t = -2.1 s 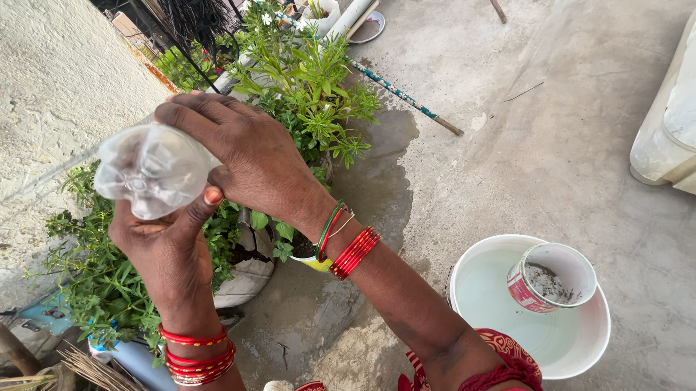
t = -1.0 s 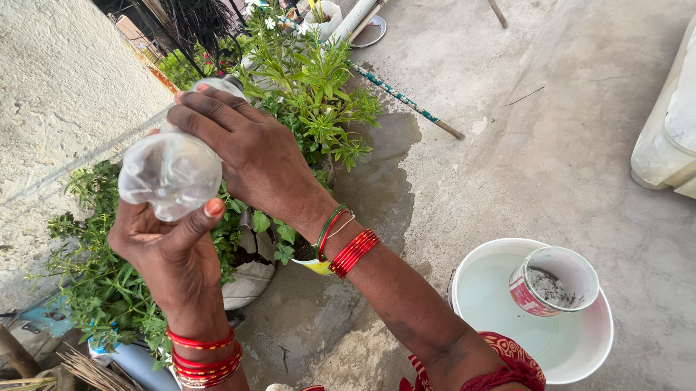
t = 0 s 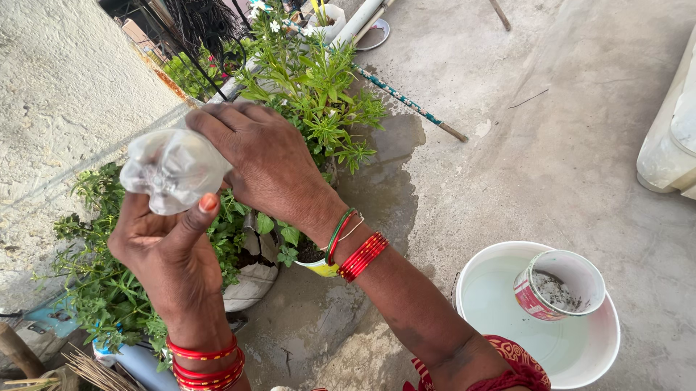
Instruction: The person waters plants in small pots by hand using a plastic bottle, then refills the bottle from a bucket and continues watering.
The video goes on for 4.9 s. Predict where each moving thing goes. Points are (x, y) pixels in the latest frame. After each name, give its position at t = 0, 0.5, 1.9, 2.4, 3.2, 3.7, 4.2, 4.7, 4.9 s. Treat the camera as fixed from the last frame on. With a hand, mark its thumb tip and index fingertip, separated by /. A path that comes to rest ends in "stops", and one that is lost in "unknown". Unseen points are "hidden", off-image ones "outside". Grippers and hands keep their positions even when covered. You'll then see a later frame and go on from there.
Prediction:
clear plastic bottle: (189, 163) (193, 154) (197, 150) (198, 169) (172, 166) (204, 226) (182, 250) (153, 250) (198, 231)
left hand: (214, 194)/(165, 150) (224, 190)/(158, 143) (232, 196)/(162, 153) (227, 195)/(168, 156) (215, 210)/(125, 167) (236, 245)/(183, 214) (219, 260)/(150, 234) (193, 280)/(86, 250) (219, 284)/(141, 239)
right hand: (226, 165)/(195, 118) (218, 161)/(188, 111) (213, 153)/(188, 111) (228, 175)/(199, 123) (186, 186)/(167, 123) (218, 263)/(175, 206) (188, 297)/(141, 215) (181, 308)/(142, 204) (241, 275)/(209, 208)

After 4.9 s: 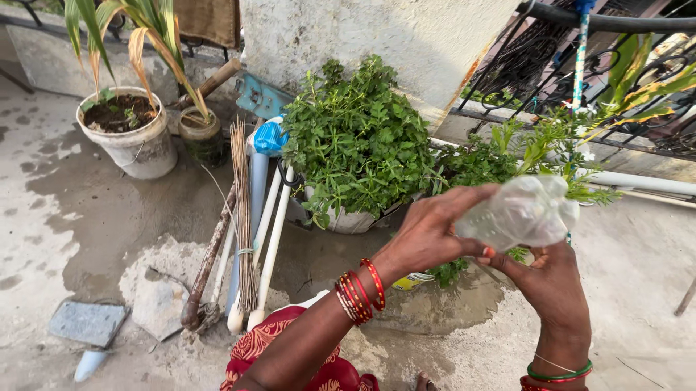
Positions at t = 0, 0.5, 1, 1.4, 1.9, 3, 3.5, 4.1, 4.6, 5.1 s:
clear plastic bottle: (513, 216) (559, 238) (550, 259) (543, 261) (541, 231) (541, 239) (541, 240) (529, 225) (529, 228) (524, 228)
left hand: (491, 257)/(499, 187) (518, 257)/(559, 190) (511, 260)/(562, 196) (512, 262)/(535, 209) (510, 267)/(505, 189) (512, 260)/(510, 192) (519, 258)/(508, 195) (512, 254)/(506, 186) (508, 244)/(510, 192) (510, 252)/(508, 191)
right hand: (480, 260)/(511, 205) (499, 258)/(555, 199) (489, 254)/(575, 202) (503, 221)/(549, 211) (495, 259)/(544, 208) (506, 239)/(550, 209) (508, 238)/(549, 211) (499, 234)/(545, 210) (502, 234)/(553, 205) (501, 238)/(552, 203)

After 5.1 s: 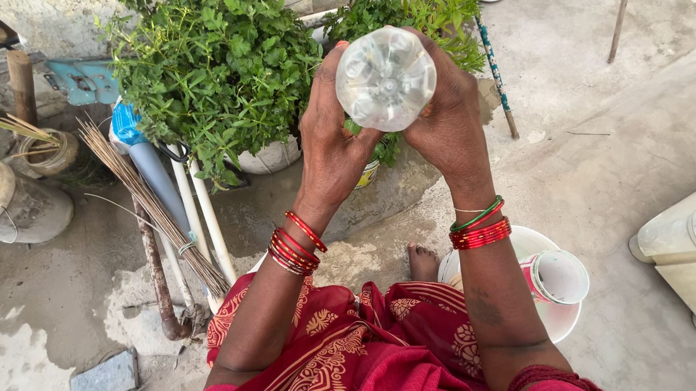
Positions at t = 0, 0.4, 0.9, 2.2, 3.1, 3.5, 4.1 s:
clear plastic bottle: (386, 80) (387, 80) (384, 77) (411, 99) (309, 62) (295, 53) (312, 54)
left hand: (389, 115)/(347, 47) (383, 111)/(348, 49) (390, 114)/(344, 50) (417, 151)/(374, 55) (310, 97)/(254, 5) (323, 98)/outside (329, 92)/(256, 9)
right hand: (372, 105)/(395, 34) (370, 105)/(396, 37) (374, 101)/(394, 47) (376, 122)/(389, 33) (287, 53)/(297, 18) (314, 74)/(289, 27) (334, 53)/(310, 22)

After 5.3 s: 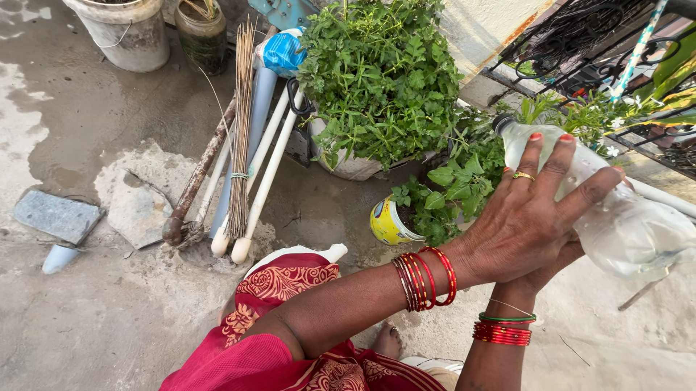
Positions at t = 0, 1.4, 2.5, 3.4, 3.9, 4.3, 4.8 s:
clear plastic bottle: (593, 198) (577, 170) (578, 168) (582, 175) (629, 195) outside outside
left hand: (586, 231)/(622, 172) (571, 210)/(602, 142) (567, 214)/(605, 144) (582, 226)/(616, 152) (615, 262)/(652, 186) (566, 284)/(580, 220) (452, 297)/(467, 278)
right hand: (590, 226)/(591, 186) (578, 203)/(573, 163) (537, 196)/(570, 174) (554, 204)/(583, 177) (569, 204)/(632, 202) (665, 234)/outside outside

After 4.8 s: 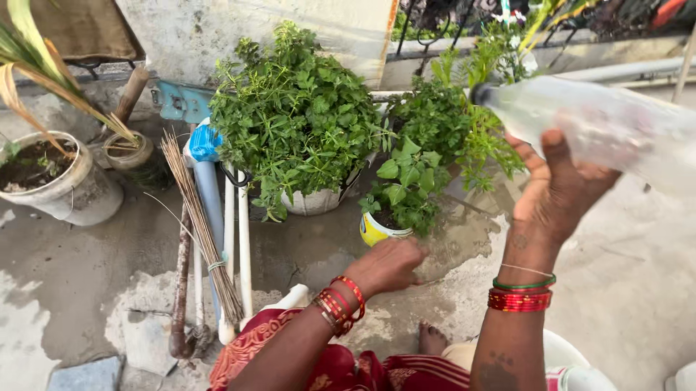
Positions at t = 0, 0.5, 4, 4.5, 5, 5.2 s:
clear plastic bottle: (593, 125) (472, 40) hidden hidden hidden (410, 46)
left hand: (415, 281)/(421, 257) (393, 252)/(396, 251) (388, 214)/(394, 212) (389, 217)/(398, 216) (387, 222)/(395, 216) (387, 224)/(395, 216)
right hand: (546, 139)/(640, 125) (410, 74)/(468, 27) unknown

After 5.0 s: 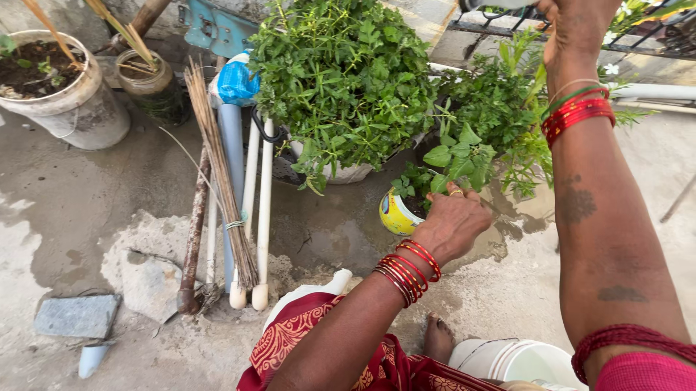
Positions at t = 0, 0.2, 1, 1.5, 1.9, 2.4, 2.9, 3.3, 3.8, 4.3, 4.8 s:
clear plastic bottle: hidden (546, 15) (626, 104) (606, 205) (606, 215) (617, 209) (464, 234) (446, 239) (455, 242) (477, 253) (474, 311)
left hand: (458, 220)/(467, 215) (457, 223)/(466, 215) (451, 223)/(465, 209) (453, 221)/(463, 196) (455, 228)/(456, 198) (475, 211)/(462, 195) (481, 187)/(474, 182) (476, 258)/(494, 212) (488, 272)/(505, 223) (494, 281)/(507, 227) (497, 305)/(520, 275)

